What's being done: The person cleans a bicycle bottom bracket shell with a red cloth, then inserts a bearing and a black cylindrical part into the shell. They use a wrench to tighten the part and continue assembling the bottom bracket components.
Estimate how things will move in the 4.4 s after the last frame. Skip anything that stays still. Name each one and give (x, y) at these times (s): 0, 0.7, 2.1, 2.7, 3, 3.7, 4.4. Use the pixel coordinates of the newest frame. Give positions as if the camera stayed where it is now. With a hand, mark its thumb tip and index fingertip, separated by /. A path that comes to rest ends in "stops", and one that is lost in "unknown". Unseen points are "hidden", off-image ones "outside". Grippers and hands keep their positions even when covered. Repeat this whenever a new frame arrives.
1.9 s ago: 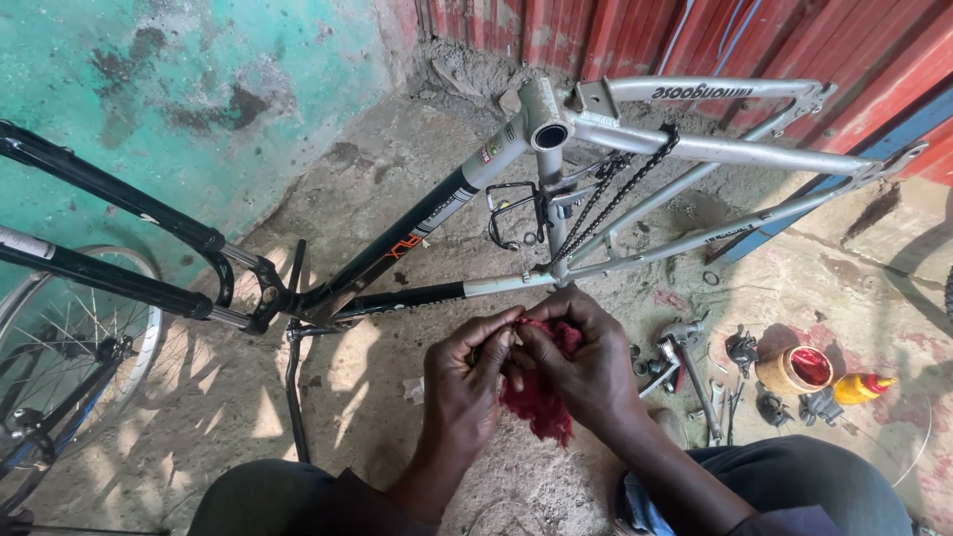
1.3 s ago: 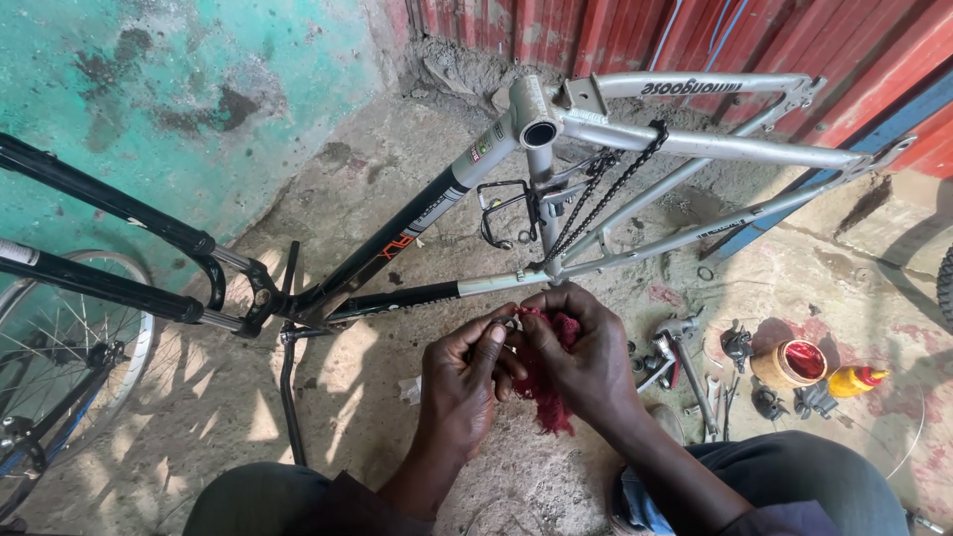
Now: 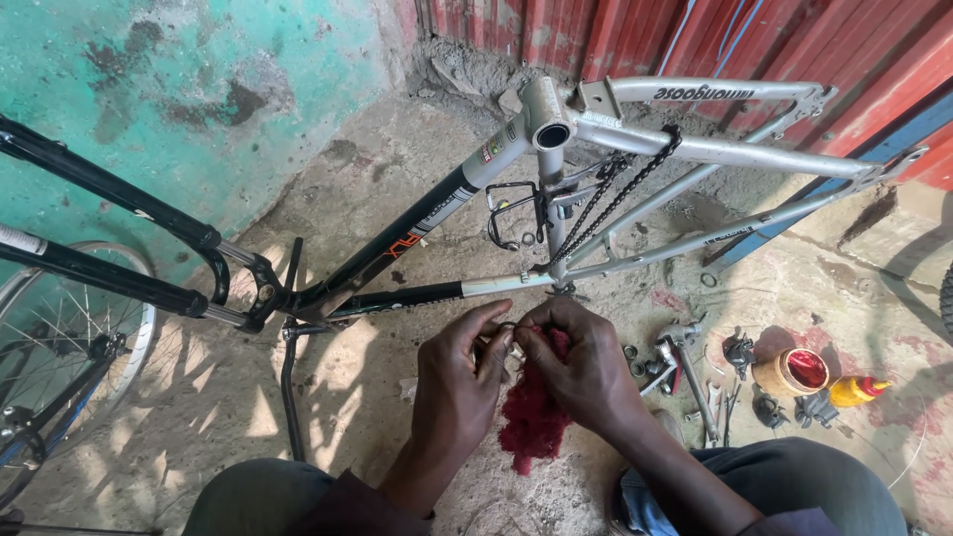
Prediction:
red cloth: (533, 409) (523, 402) (495, 356) (503, 341) outside hidden hidden
small metal ring bearing: (509, 338) (507, 336) hidden hidden (472, 382) (473, 314) (500, 307)
left hand: (510, 340)/(501, 303) (509, 336)/(500, 323) (459, 256)/(469, 265) (462, 354)/(456, 356) (469, 380)/(468, 391) (464, 327)/(466, 303) (496, 312)/(500, 314)
right hand: (525, 336)/(525, 341) (522, 336)/(522, 335) (498, 301)/(497, 283) (474, 373)/(504, 330) outside/(512, 516) (522, 305)/(512, 296) (496, 333)/(498, 293)

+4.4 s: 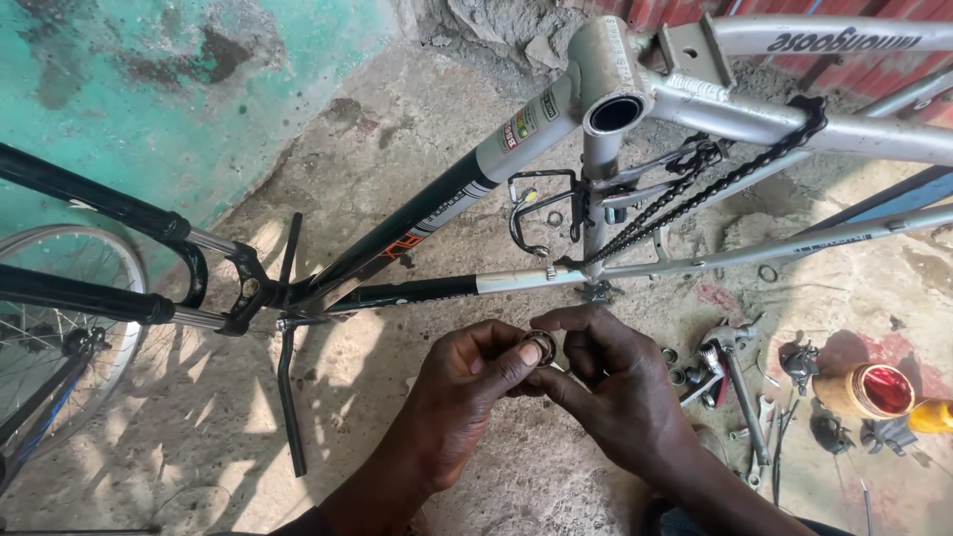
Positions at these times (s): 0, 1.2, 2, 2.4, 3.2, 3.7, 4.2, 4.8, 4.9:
small metal ring bearing: (539, 348) (546, 363) (556, 372) (546, 324) (546, 334) (557, 327) (552, 330) stops
left hand: (534, 359)/(538, 359) (545, 382)/(556, 365) (551, 393)/(566, 358) (542, 345)/(536, 335) (529, 358)/(547, 332) (521, 334)/(559, 324) (526, 329)/(564, 317) (518, 331)/(555, 350) (522, 338)/(550, 346)
right hand: (532, 381)/(537, 328) (541, 401)/(525, 341) (557, 407)/(532, 339) (556, 348)/(540, 331) (542, 367)/(535, 313) (537, 362)/(538, 305) (533, 364)/(537, 315) (528, 377)/(559, 344) (538, 369)/(540, 313)

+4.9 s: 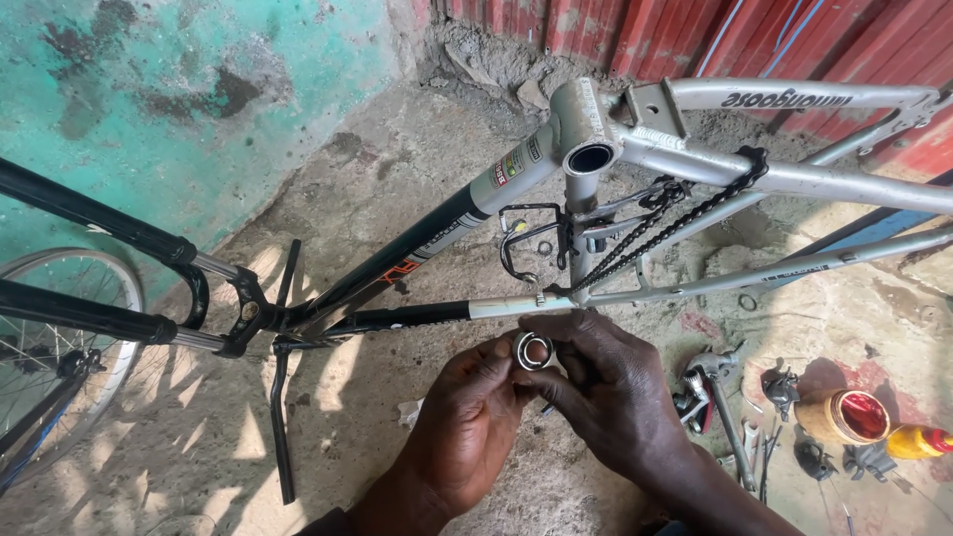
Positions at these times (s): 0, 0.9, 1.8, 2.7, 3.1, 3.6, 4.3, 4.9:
left hand: (509, 351)/(534, 358) (511, 355)/(528, 370) (530, 355)/(545, 373) (499, 337)/(522, 349) (535, 349)/(536, 356) (533, 362)/(536, 358) (536, 366)/(529, 375) (530, 354)/(526, 355)
right hand: (524, 381)/(526, 329) (530, 388)/(528, 318) (555, 347)/(550, 392) (521, 375)/(528, 331) (526, 374)/(553, 327) (521, 383)/(516, 343) (522, 390)/(509, 342) (529, 383)/(554, 296)

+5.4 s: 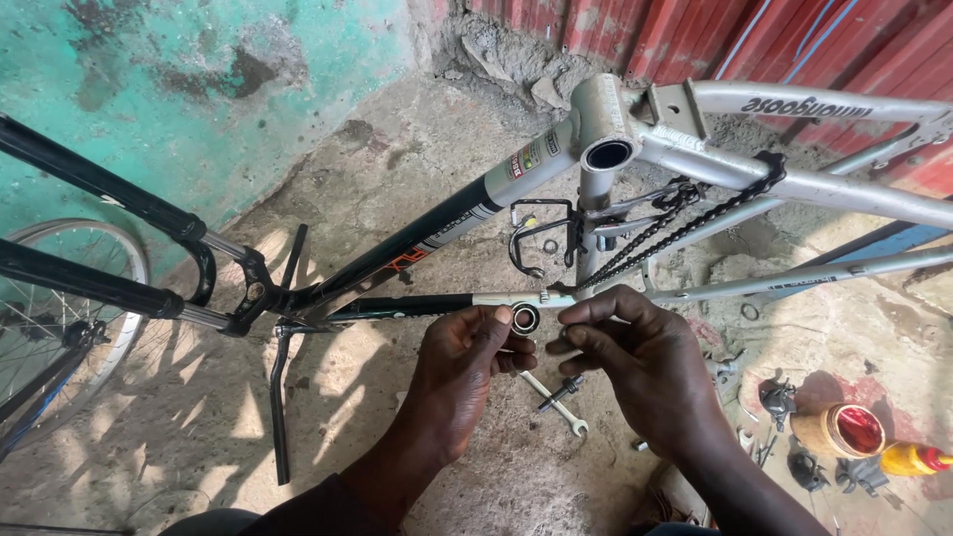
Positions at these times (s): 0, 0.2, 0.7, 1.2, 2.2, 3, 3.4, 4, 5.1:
small metal ring bearing: (524, 317) (538, 322) (542, 324) (543, 321) (548, 324) (519, 335) (535, 347) (532, 334) (552, 334)
left hand: (508, 315)/(518, 331) (521, 326)/(531, 335) (535, 343)/(544, 336) (541, 351)/(545, 336) (550, 359)/(540, 337) (523, 339)/(529, 343) (533, 355)/(533, 355) (518, 337)/(530, 345) (549, 365)/(551, 347)
right hand: (574, 339)/(566, 327) (565, 333)/(560, 305) (552, 329)/(554, 322) (547, 339)/(556, 325) (553, 342)/(566, 318) (526, 370)/(521, 312) (526, 378)/(518, 333) (547, 353)/(541, 329) (572, 345)/(549, 318)

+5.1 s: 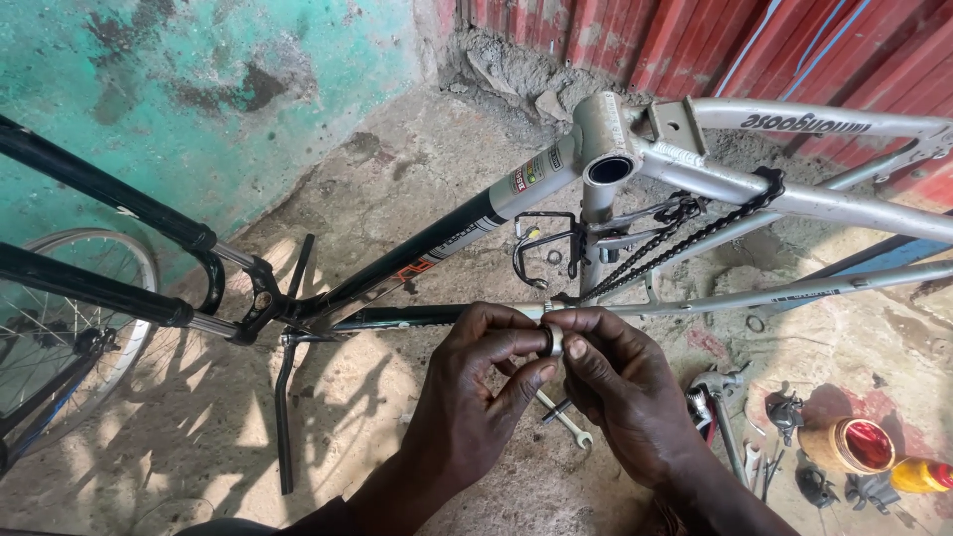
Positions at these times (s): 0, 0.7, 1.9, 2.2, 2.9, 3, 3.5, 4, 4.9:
small metal ring bearing: (552, 341) (557, 354) (539, 525) (524, 502) (591, 195) (603, 166) (654, 189) (667, 189) (574, 203)
black cylindrical sleeve: (609, 170) (609, 170) (609, 170) (609, 170) (609, 170) (609, 170) (609, 170) (602, 148) (519, 208)
left hand: (549, 371)/(552, 354) (554, 374)/(549, 368) (522, 521)/(549, 522) (517, 497)/(541, 495) (588, 206)/(590, 191) (602, 185)/(595, 173) (603, 159)/(569, 134) (582, 150)/(577, 114) (524, 219)/(524, 188)
right hand: (573, 352)/(550, 325) (574, 344)/(548, 367) outside/(538, 515) outside (592, 230)/(598, 183) (606, 186)/(602, 169) (645, 192)/(651, 166) (651, 194)/(663, 168) (559, 232)/(552, 189)

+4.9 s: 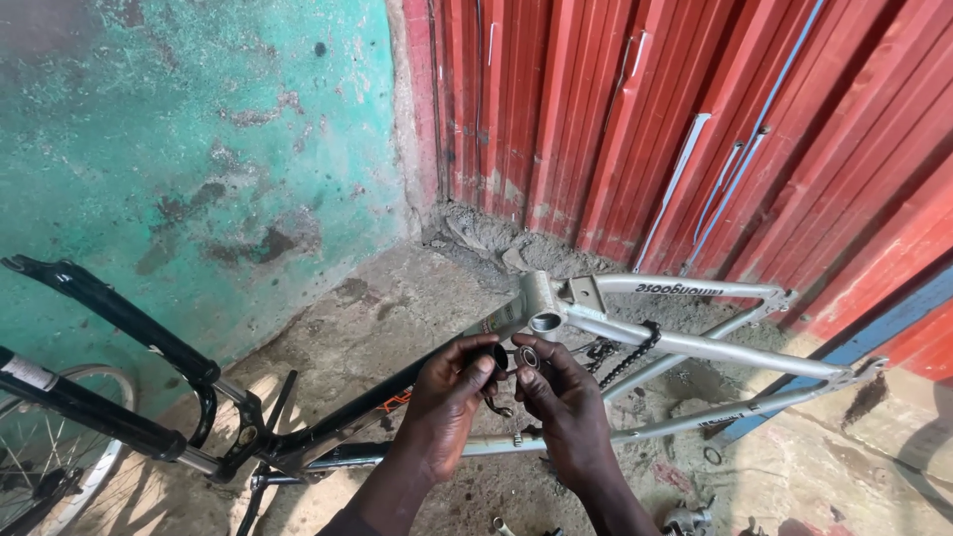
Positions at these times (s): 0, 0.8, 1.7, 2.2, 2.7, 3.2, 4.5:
small metal ring bearing: (529, 356) (517, 374) (523, 386) (503, 370) (512, 386) (525, 386) (542, 388)
black cylindrical sleeve: (490, 359) (495, 373) (502, 386) (482, 370) (494, 381) (502, 382) (518, 377)
left hand: (493, 367)/(494, 344) (506, 391)/(507, 363) (518, 403)/(506, 367) (484, 385)/(468, 347) (491, 392)/(487, 354) (513, 403)/(495, 363) (533, 401)/(530, 384)
right hand: (518, 377)/(513, 345) (511, 399)/(512, 369) (509, 410)/(515, 374) (537, 404)/(537, 358) (500, 417)/(510, 367) (510, 413)/(515, 371) (522, 405)/(531, 366)

